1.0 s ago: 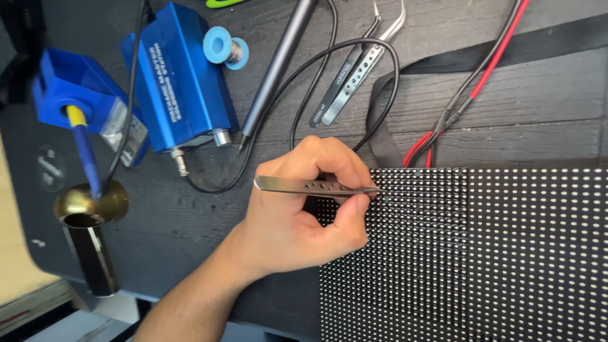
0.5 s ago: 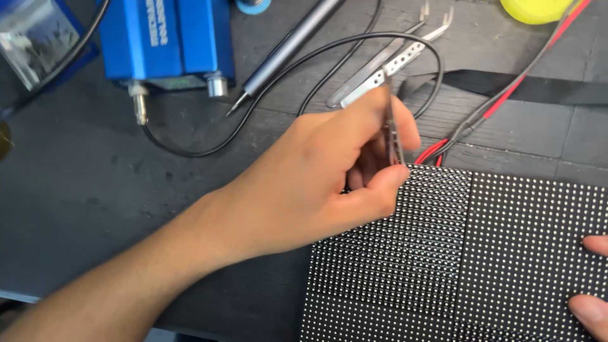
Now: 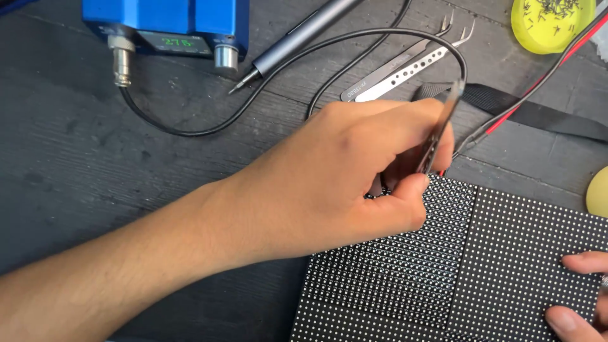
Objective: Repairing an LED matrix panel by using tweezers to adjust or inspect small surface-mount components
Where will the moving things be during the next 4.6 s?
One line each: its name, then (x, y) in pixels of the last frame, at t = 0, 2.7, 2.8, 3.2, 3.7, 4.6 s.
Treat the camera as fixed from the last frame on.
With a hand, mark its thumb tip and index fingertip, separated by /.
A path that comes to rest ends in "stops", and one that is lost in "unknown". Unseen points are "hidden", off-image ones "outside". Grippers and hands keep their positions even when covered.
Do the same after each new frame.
metal tweezers with perforated grip: (436, 138) (417, 140) (418, 141) (415, 137) (416, 141) (413, 136)
left hand: (411, 186)/(431, 175) (391, 187)/(405, 178) (390, 189)/(405, 175) (387, 186)/(406, 173) (391, 190)/(402, 184) (391, 183)/(405, 173)

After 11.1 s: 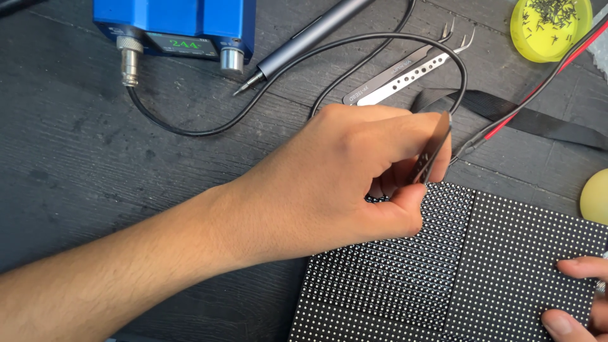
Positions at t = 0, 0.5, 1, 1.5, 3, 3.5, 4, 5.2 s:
metal tweezers with perforated grip: (431, 153) (438, 157) (445, 168) (449, 171) (448, 165) stops
left hand: (408, 191)/(421, 185) (410, 193)/(423, 189) (417, 195)/(434, 191) stops
right hand: (547, 314)/(568, 265) (538, 319)/(568, 269) (538, 321)/(565, 277) (537, 321)/(567, 276) (538, 323)/(570, 273) (539, 319)/(565, 277) (537, 323)/(568, 271) (537, 320)/(564, 276)

